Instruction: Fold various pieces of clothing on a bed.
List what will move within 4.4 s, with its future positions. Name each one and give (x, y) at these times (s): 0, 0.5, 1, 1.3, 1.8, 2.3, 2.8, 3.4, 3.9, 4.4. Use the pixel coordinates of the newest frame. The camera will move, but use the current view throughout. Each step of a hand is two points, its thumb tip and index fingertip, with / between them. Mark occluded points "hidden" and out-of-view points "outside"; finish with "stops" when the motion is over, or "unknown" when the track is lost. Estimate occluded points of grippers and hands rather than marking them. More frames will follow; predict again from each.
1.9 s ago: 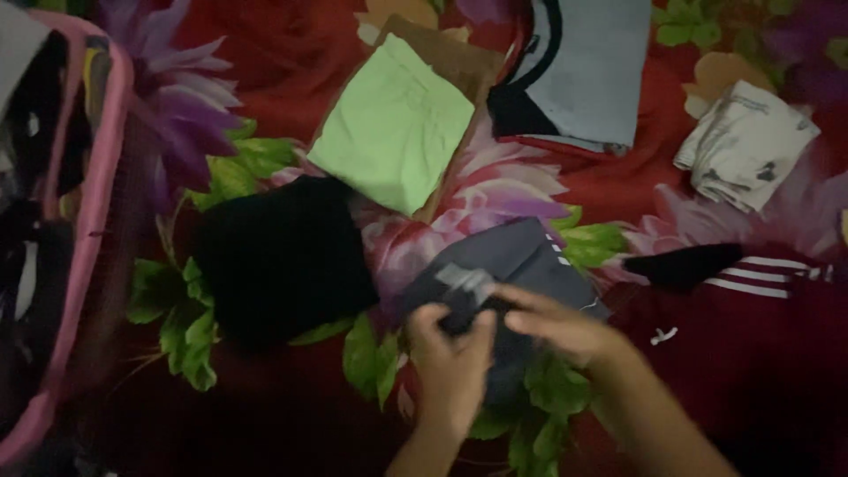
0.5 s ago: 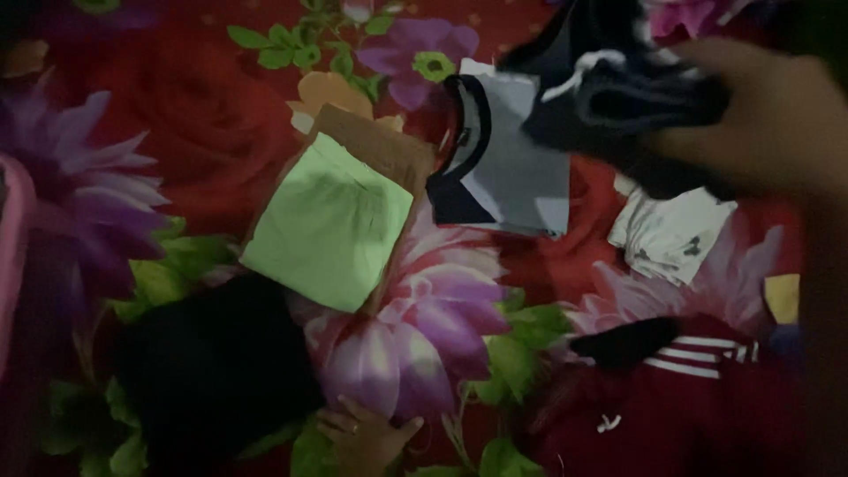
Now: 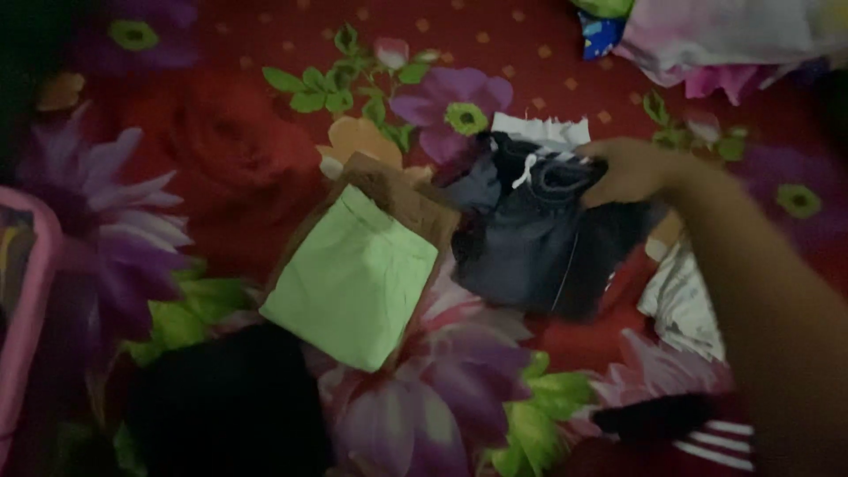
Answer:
dark gray track pants with white piping: (550, 228) (549, 230) (534, 241) stops
maroon pants with white stripes: (689, 444) (689, 444) (689, 444) (689, 444) outside outside (500, 463) (513, 373) (557, 449) (525, 426)
right hand: (587, 205)/(572, 160) (522, 256)/(536, 220) (482, 358)/(489, 305) (528, 460)/(537, 404) outside outside unknown

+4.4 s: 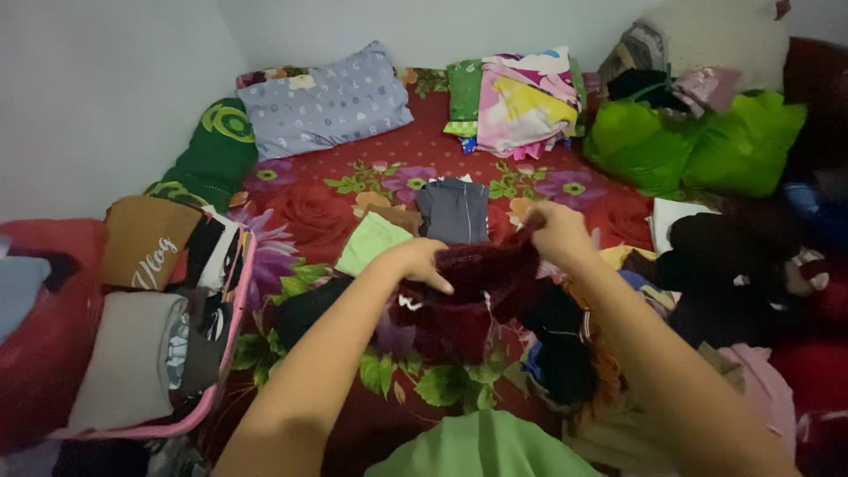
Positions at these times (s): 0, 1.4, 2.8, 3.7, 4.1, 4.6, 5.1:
maroon pants with white stripes: (470, 291) (464, 277) (435, 261) (525, 268) (549, 237) (504, 240) (514, 251)
left hand: (446, 293)/(451, 264) (387, 233)/(429, 232) (443, 186)/(443, 157) (433, 194)/(441, 190) (459, 293)/(473, 265) (480, 141)/(435, 92) (556, 201)/(589, 116)
right hand: (535, 231)/(525, 217) (532, 217)/(541, 197) (500, 231)/(487, 216) (560, 181)/(570, 149) (635, 158)/(653, 115) (581, 173)/(604, 91) (546, 240)/(570, 180)

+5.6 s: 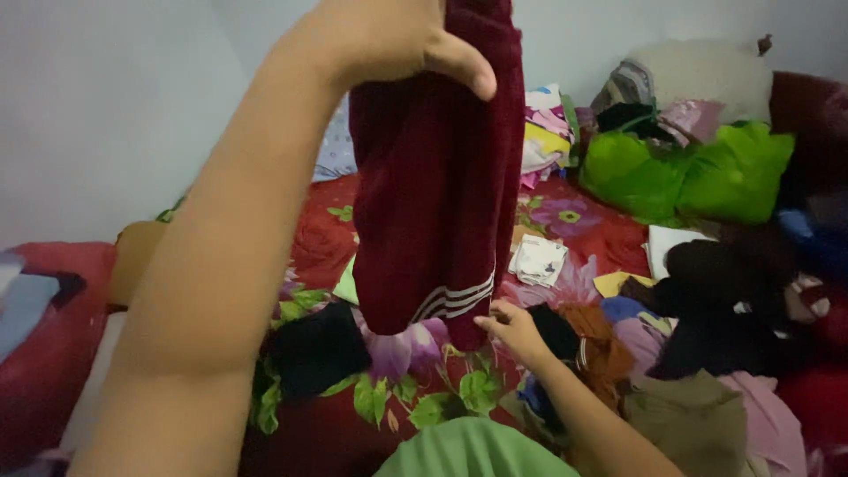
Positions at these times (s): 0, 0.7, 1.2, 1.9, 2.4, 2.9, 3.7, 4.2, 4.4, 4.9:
maroon pants with white stripes: (435, 186) (426, 262) (419, 286) (428, 374) (416, 332) (412, 338) (435, 360) (434, 365) (437, 360) (435, 358)
left hand: (480, 87)/(418, 37) (297, 219)/(286, 188) (304, 306)/(300, 284) (327, 446)/(327, 429) (326, 344)/(312, 341) (351, 386)/(353, 359) (347, 394)/(336, 395) (365, 399)/(332, 420) (363, 401)/(331, 421) (361, 405)/(333, 411)
right hand: (477, 323)/(487, 323) (569, 260)/(575, 252) (530, 261)/(528, 255) (524, 375)/(523, 369) (479, 285)/(481, 277) (484, 340)/(468, 320) (496, 302)/(495, 289) (492, 320)/(508, 319) (495, 312)/(509, 305) (418, 353)/(420, 339)

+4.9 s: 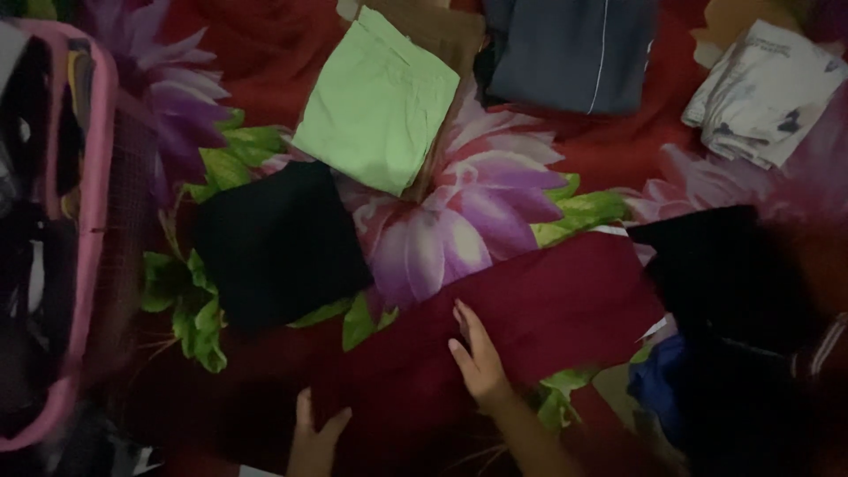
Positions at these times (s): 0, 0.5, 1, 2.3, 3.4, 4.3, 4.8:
dark gray track pants with white piping: (570, 50) (570, 50) (570, 50) (581, 12) (583, 34) stops
maroon pants with white stripes: (484, 338) (548, 306) (568, 314) (567, 246) (567, 246) (556, 331) (570, 333)
left hand: (348, 406)/(310, 391) (604, 351)/(571, 310) (554, 346)/(558, 302) (505, 12)/(479, 25) (544, 20)/outside (483, 305)/(461, 295) (505, 310)/(462, 295)
right hand: (453, 340)/(461, 303) (596, 327)/(591, 306) (633, 288)/(673, 237) (571, 61)/(587, 38) (565, 40)/outside (584, 345)/(599, 363) (601, 374)/(626, 386)

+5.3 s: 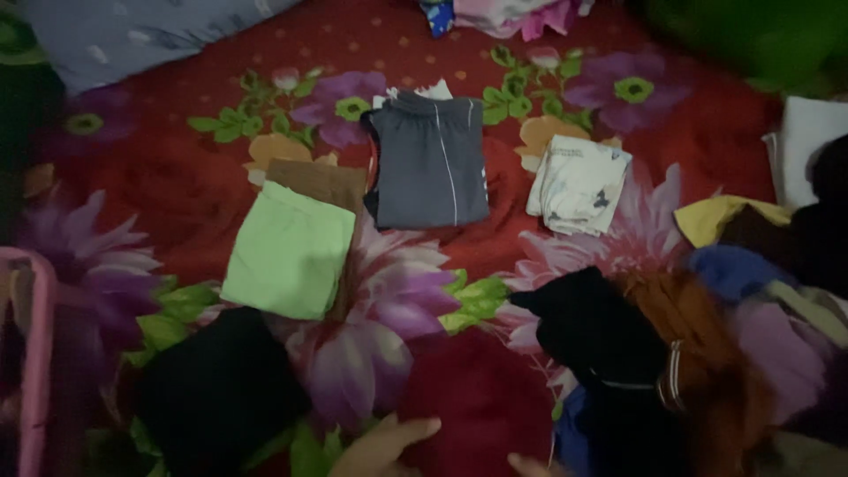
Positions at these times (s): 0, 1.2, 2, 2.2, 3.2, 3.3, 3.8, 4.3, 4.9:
maroon pants with white stripes: (474, 400) (428, 148) stops
black shorts: (603, 344) (601, 330) (617, 460) (713, 396) (489, 437) (460, 460) outside (476, 365) (514, 366)
left hand: (433, 421)/(435, 406) (378, 315)/(368, 297) unknown

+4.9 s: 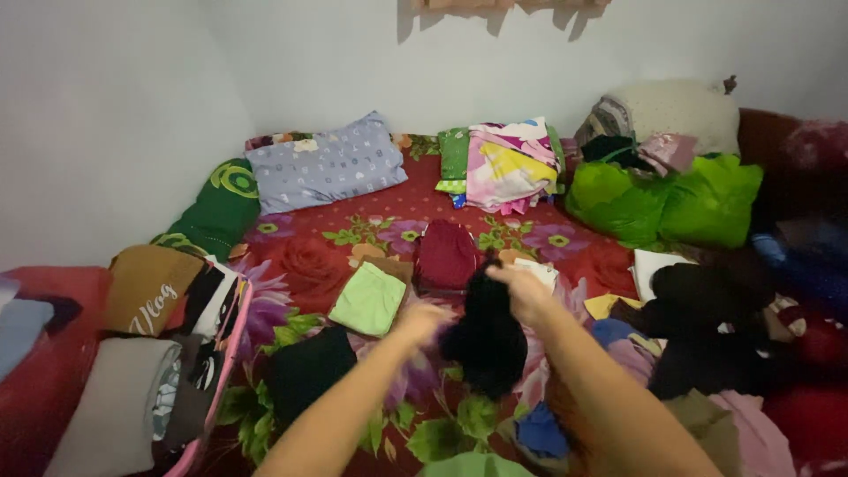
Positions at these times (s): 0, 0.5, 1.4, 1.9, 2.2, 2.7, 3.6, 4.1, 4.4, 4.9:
black shorts: (486, 331) (426, 335) (505, 289) (522, 280) (480, 261) (470, 287) (457, 242) (475, 324) (454, 301) (460, 278)
left hand: (447, 314)/(455, 309) (482, 313)/(483, 309) (404, 254)/(400, 236) (493, 321)/(514, 294) (421, 278)/(433, 250) (423, 224)/(390, 229) (377, 158)/(380, 148) (381, 283)/(378, 277) (379, 232)/(368, 220) (380, 246)/(368, 239)
right hand: (493, 270)/(489, 271) (420, 285)/(414, 298) (582, 246)/(573, 247) (475, 259)/(482, 233) (511, 232)/(524, 205) (538, 269)/(568, 246) (585, 223)/(567, 207) (542, 299)/(560, 285) (539, 249)/(536, 232) (543, 228)/(535, 230)

